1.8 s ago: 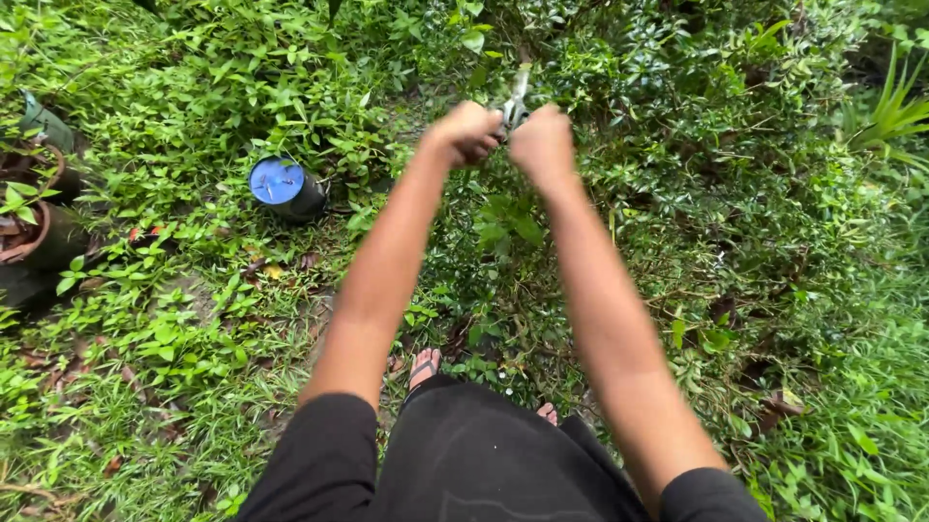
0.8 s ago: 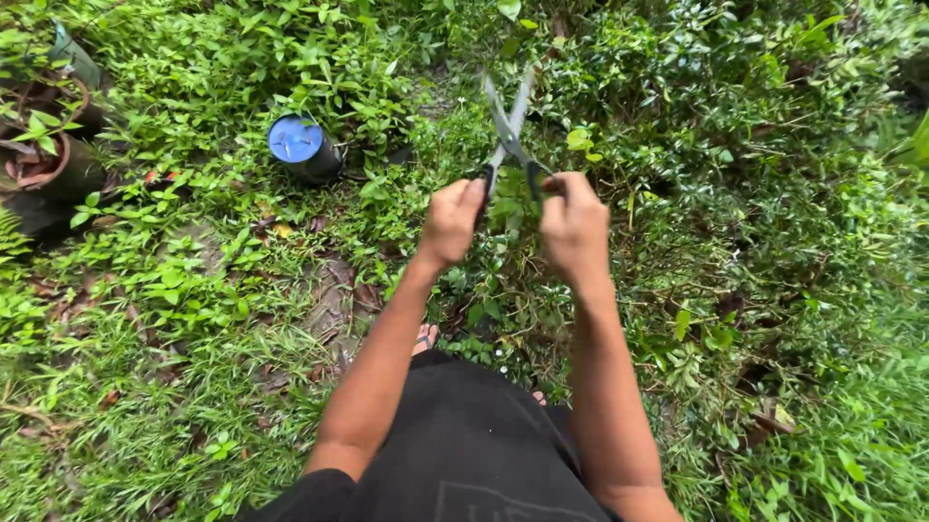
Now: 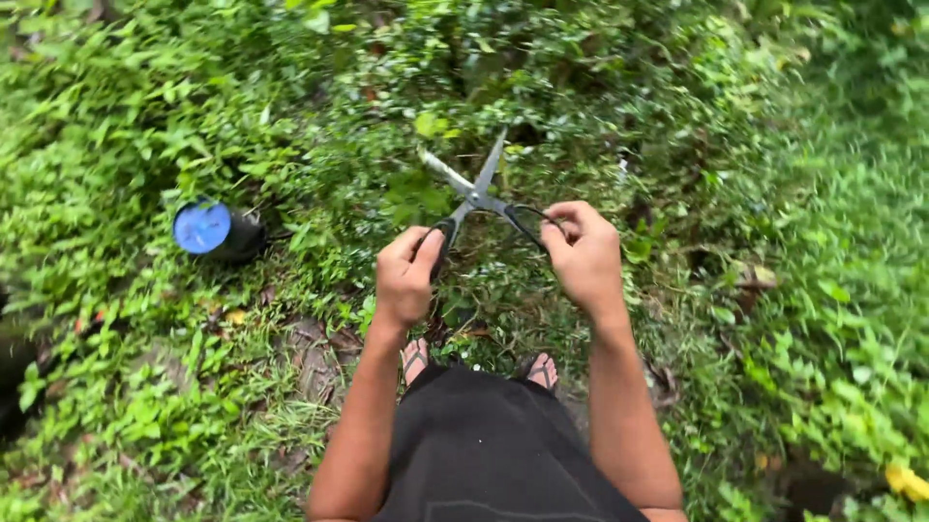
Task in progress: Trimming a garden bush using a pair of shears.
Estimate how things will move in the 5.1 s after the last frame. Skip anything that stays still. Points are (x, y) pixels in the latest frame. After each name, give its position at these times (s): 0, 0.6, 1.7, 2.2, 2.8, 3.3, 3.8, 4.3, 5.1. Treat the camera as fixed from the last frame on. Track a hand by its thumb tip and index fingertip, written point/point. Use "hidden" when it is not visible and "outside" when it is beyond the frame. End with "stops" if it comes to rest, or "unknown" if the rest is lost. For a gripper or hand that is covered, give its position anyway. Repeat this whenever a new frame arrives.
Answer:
black-handled metal shears: (476, 197) (574, 230) (660, 175) (667, 196) (634, 188) (655, 173) (654, 158) (640, 146) (635, 240)
left hand: (436, 236)/(445, 247) (540, 266)/(541, 267) (641, 189)/(627, 212) (647, 227)/(632, 246) (628, 221)/(626, 240) (646, 197)/(642, 225) (645, 190)/(648, 208) (638, 173)/(647, 190) (615, 291)/(612, 295)
right hand: (542, 226)/(540, 219) (603, 285)/(601, 279) (676, 211)/(669, 219) (696, 237)/(687, 232) (658, 225)/(645, 225) (678, 207)/(669, 211) (670, 197)/(662, 203) (659, 182)/(650, 186) (702, 249)/(694, 239)

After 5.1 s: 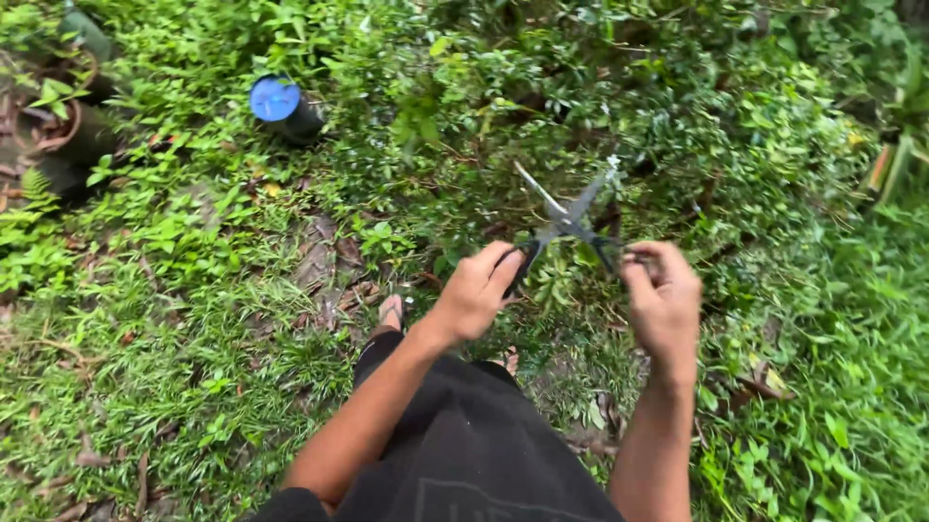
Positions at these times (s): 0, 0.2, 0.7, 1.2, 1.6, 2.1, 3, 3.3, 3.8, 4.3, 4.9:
black-handled metal shears: (566, 223) (532, 215) (476, 206) (450, 230) (475, 244) (462, 274) (437, 306) (495, 269) (570, 168) (584, 21) outside
left hand: (518, 258)/(521, 265) (491, 258)/(496, 263) (431, 240)/(436, 252) (395, 249)/(396, 266) (431, 277)/(431, 289) (420, 319)/(426, 326) (398, 352)/(404, 351) (450, 318)/(454, 321) (511, 202)/(516, 209) (535, 32)/(523, 57) outside/(570, 16)
right hand: (629, 262)/(628, 251) (512, 286)/(515, 275) (459, 276)/(465, 271) (455, 301)/(459, 297) (458, 309)/(462, 305) (530, 308)/(522, 299) (509, 316)/(501, 306) (574, 297)/(566, 291) (622, 232)/(616, 224) (615, 78)/(622, 86) (618, 22)/(616, 33)

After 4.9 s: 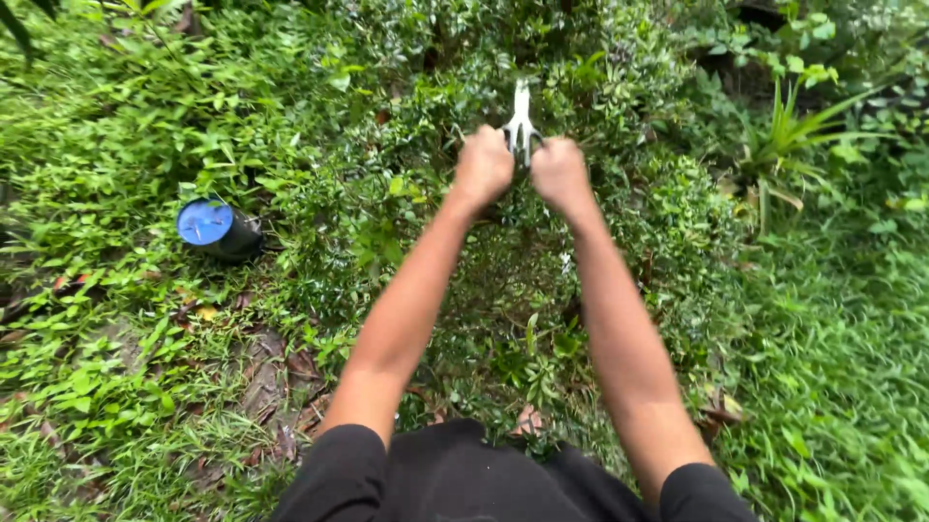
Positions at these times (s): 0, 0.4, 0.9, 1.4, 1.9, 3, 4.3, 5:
black-handled metal shears: (521, 119) (510, 120) (472, 101) (468, 109) (477, 111) (502, 96) (504, 77) (530, 77)
left hand: (503, 139)/(498, 151) (483, 154)/(483, 162) (446, 113)/(437, 129) (440, 129)/(442, 147) (456, 131)/(456, 139) (469, 109)/(460, 130) (485, 104)/(483, 109) (498, 95)/(491, 110)
right hand: (539, 153)/(539, 159) (539, 158)/(534, 160) (501, 130)/(505, 145) (495, 141)/(498, 154) (492, 139)/(497, 149) (544, 121)/(548, 130) (531, 106)/(529, 116) (571, 104)/(569, 115)

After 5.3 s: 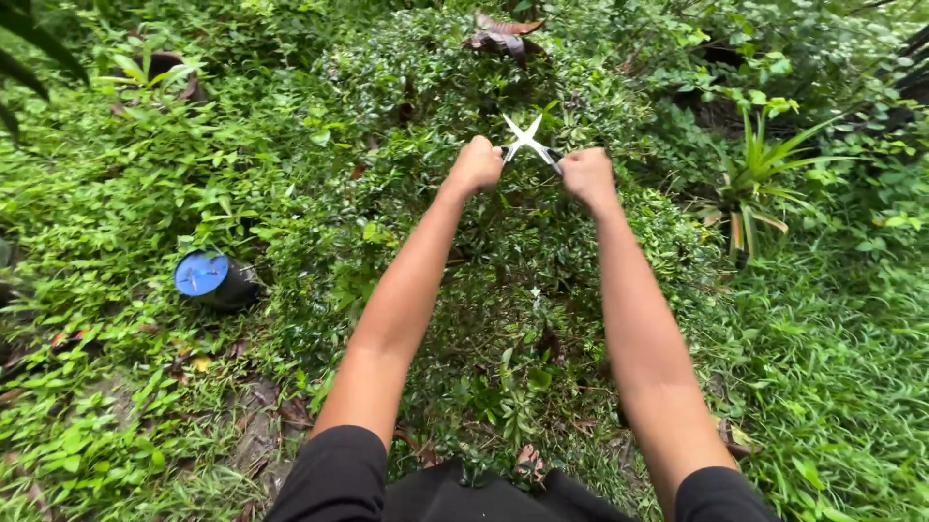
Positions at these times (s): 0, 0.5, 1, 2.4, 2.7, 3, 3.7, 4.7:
black-handled metal shears: (524, 138) (511, 120) (492, 153) (533, 249) (539, 266) (562, 300) (607, 281) (665, 343)
left hand: (502, 152)/(492, 163) (479, 140)/(479, 158) (460, 162)/(456, 178) (504, 281)/(506, 285) (516, 297)/(518, 296) (523, 305)/(524, 307) (599, 304)/(590, 312) (638, 359)/(629, 359)
right hand: (562, 162)/(563, 168) (547, 146)/(549, 158) (530, 183)/(533, 186) (545, 296)/(544, 289) (548, 314)/(546, 297) (607, 337)/(611, 328) (612, 321)/(608, 319) (692, 380)/(685, 375)

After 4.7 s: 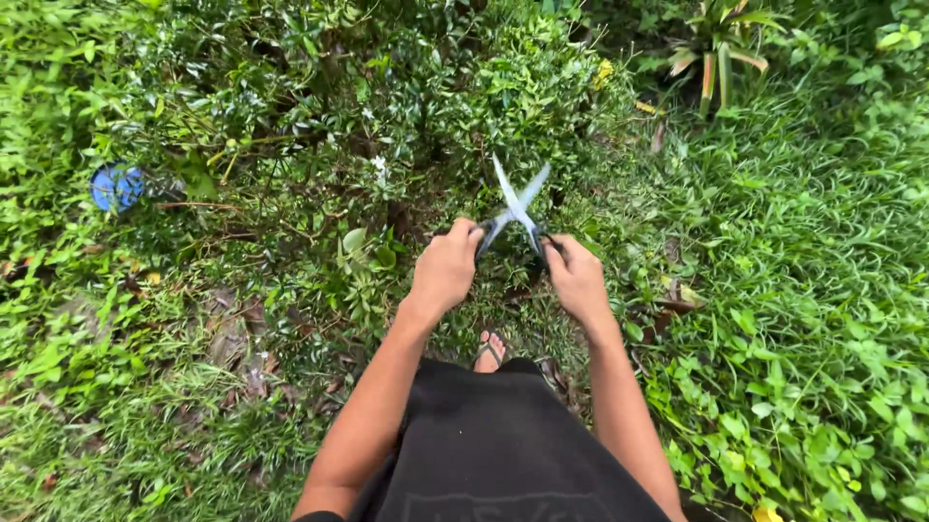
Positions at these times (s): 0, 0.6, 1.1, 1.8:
black-handled metal shears: (517, 209) (521, 250) (499, 233) (498, 240)
left hand: (476, 229)/(474, 231) (495, 287)/(487, 293) (488, 273)/(486, 279) (485, 279)/(485, 285)
right hand: (550, 246)/(548, 242) (565, 275)/(561, 263) (536, 261)/(533, 256) (546, 255)/(545, 247)

